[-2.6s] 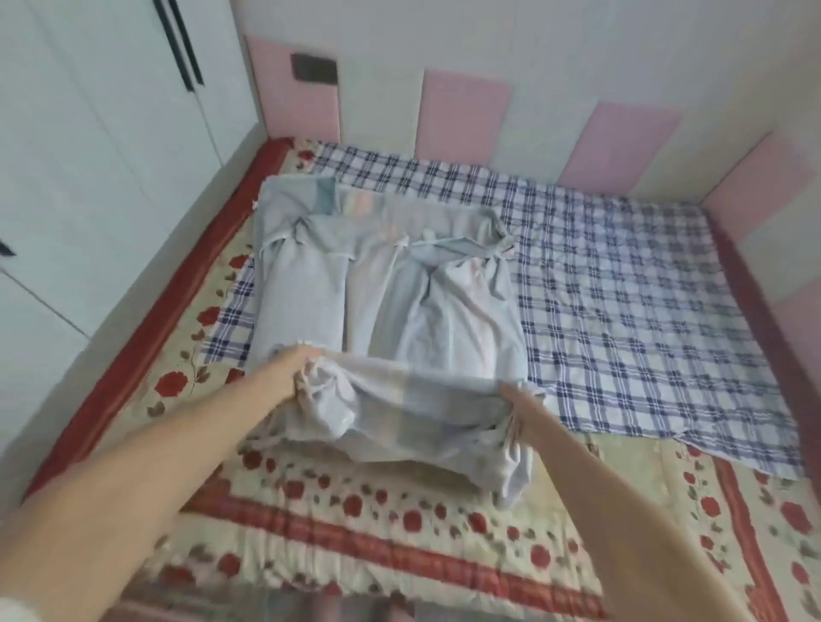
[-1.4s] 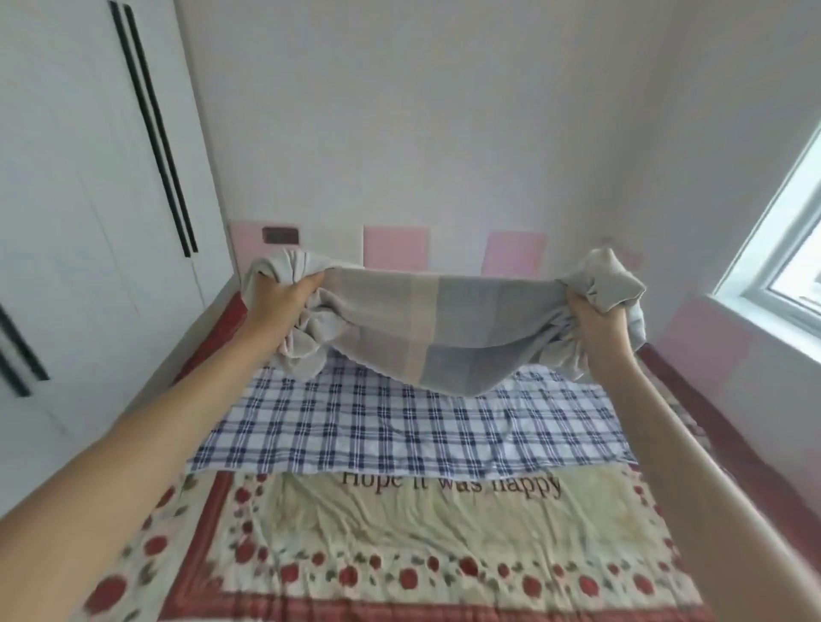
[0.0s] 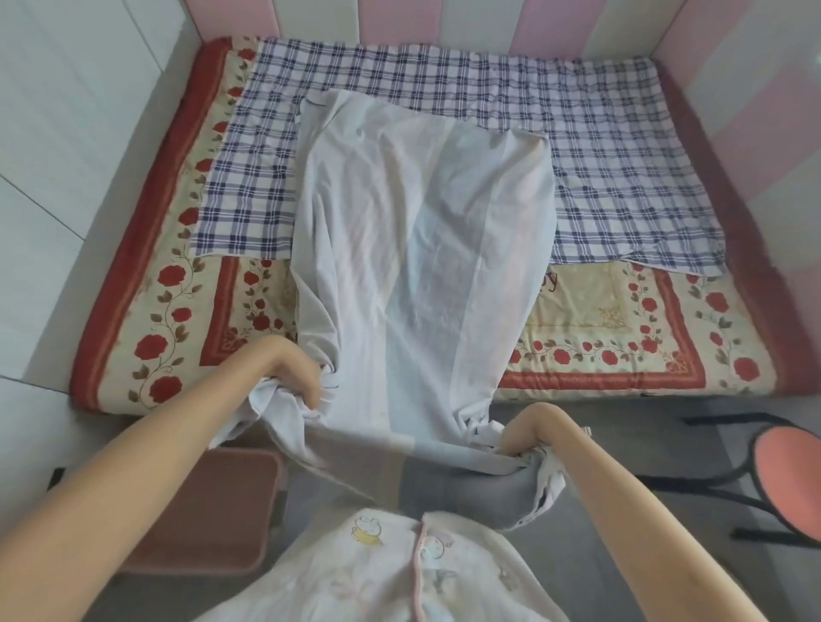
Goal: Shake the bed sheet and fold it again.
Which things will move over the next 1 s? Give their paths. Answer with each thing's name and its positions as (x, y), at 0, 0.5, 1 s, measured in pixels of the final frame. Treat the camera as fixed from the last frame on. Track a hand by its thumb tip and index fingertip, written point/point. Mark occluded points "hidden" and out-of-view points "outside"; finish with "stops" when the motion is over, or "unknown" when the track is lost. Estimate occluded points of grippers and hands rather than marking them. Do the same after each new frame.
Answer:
pale blue-grey striped bed sheet: (413, 289) (447, 63) outside

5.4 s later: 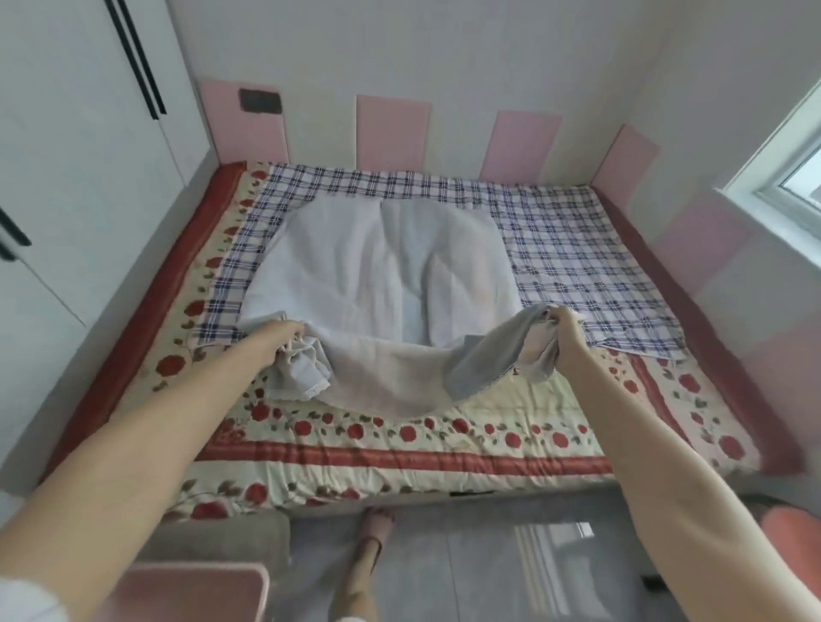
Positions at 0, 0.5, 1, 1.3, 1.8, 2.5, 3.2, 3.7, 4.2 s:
pale blue-grey striped bed sheet: (391, 292) (380, 287) (371, 283) (375, 273) (405, 264) (417, 261) (333, 286) (282, 363) (284, 373)

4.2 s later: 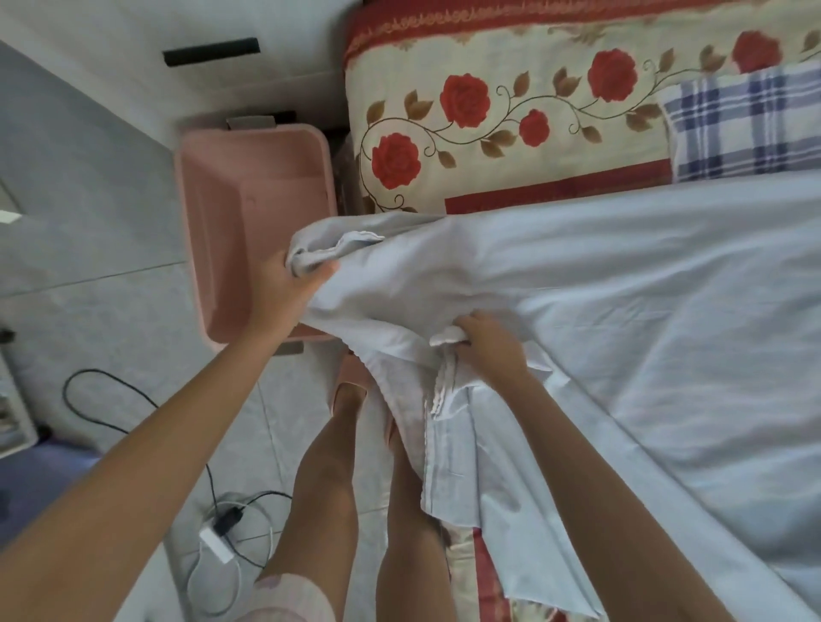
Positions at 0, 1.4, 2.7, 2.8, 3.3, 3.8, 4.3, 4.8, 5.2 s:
pale blue-grey striped bed sheet: (667, 353) outside outside outside outside (746, 550) (652, 589) (640, 590) (612, 534)
left hand: (329, 258)/(312, 269) outside outside (754, 201)/(786, 136) (573, 520)/(565, 522) (565, 613)/(538, 604) outside (504, 580)/(509, 557) (491, 548)/(474, 514)
right hand: (458, 339)/(457, 333) outside outside outside outside outside outside outside outside

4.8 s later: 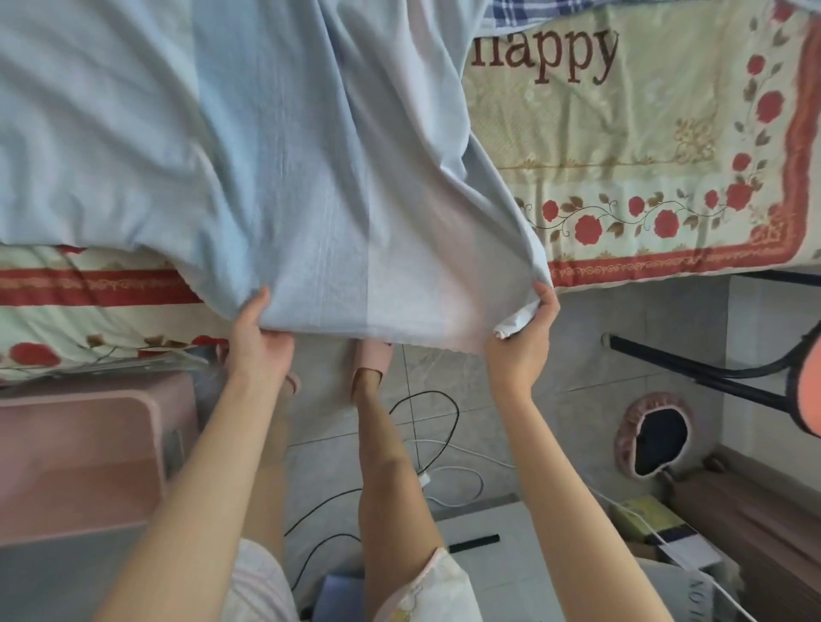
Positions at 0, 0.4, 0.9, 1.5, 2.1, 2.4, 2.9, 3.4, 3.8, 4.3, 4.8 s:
pale blue-grey striped bed sheet: (257, 141) (226, 158) (197, 132) (152, 101) (75, 72) outside outside outside outside outside outside
left hand: (279, 292)/(274, 277) (247, 302)/(250, 304) (191, 333)/(191, 329) (85, 244)/(124, 236) outside outside outside outside outside outside outside
right hand: (510, 336)/(538, 286) (481, 337)/(495, 319) (357, 306)/(332, 252) (182, 307)/(172, 279) (231, 318)/(231, 273) (13, 203)/(52, 204) outside outside outside outside outside

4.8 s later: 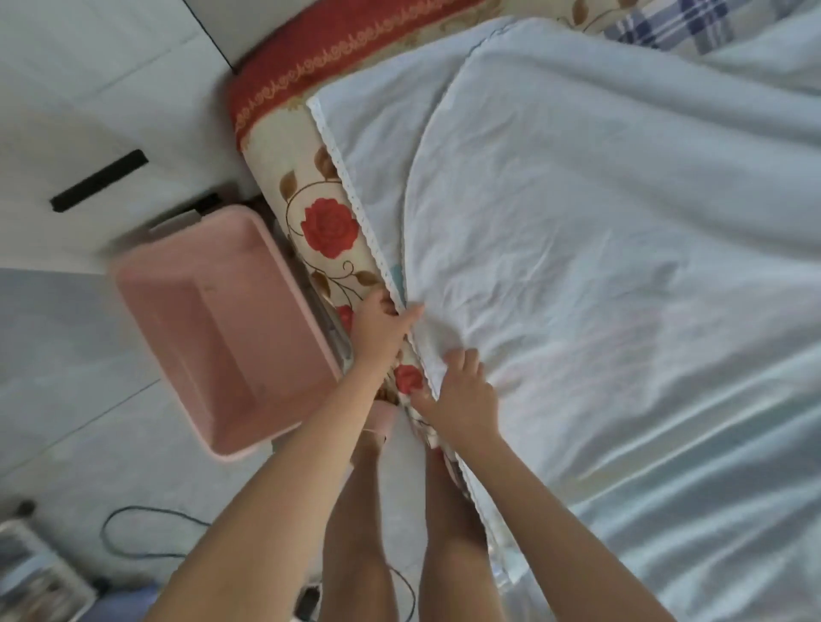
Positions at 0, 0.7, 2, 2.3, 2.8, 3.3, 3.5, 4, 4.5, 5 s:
pale blue-grey striped bed sheet: (616, 295) (617, 329) (645, 295) (630, 280) (623, 246) (608, 280) (608, 280) (608, 280) (604, 398) (592, 444)
left hand: (424, 305)/(406, 303) (413, 323)/(390, 315) (337, 130)/(313, 146) (318, 144)/(307, 166) (289, 130)/(288, 148) (391, 176)/(364, 120) (405, 181)/(381, 120) (419, 426)/(442, 363) (529, 566)/(560, 532) outside
right hand: (409, 380)/(446, 366) (436, 418)/(435, 404) (588, 105)/(570, 61) (558, 100)/(576, 96) (538, 30)/(548, 4) (442, 123)/(442, 79) (480, 136)/(477, 86) (485, 554)/(487, 508) (629, 614)/(621, 599) outside

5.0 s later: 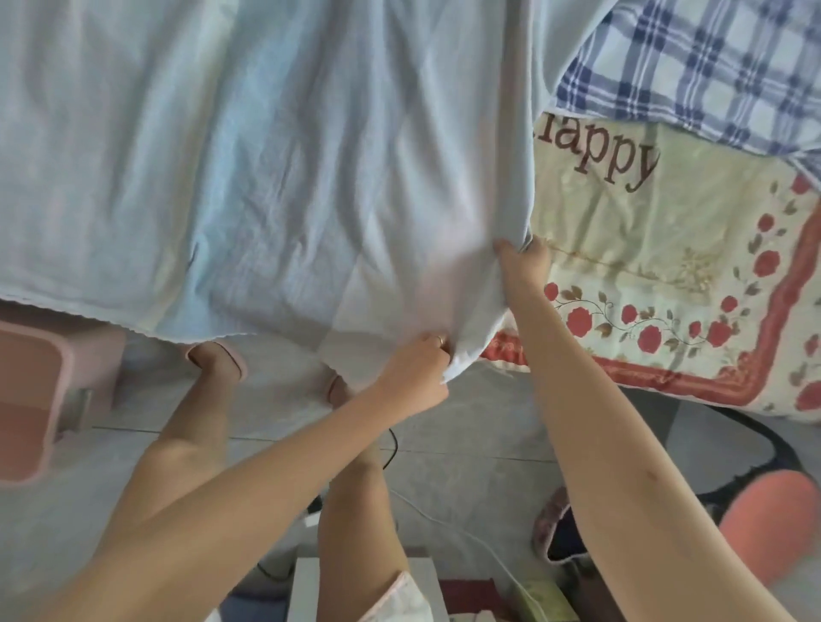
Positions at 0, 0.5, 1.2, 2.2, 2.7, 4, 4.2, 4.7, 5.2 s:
pale blue-grey striped bed sheet: (269, 154) (304, 157) (335, 150) outside outside outside outside outside outside
left hand: (433, 369)/(436, 354) (474, 408)/(488, 387) (513, 419)/(499, 421) outside outside outside outside outside outside
right hand: (501, 245)/(504, 241) (548, 222)/(561, 220) (541, 305)/(549, 305) outside outside outside outside (39, 173)/(130, 155) (85, 209)/(95, 198)

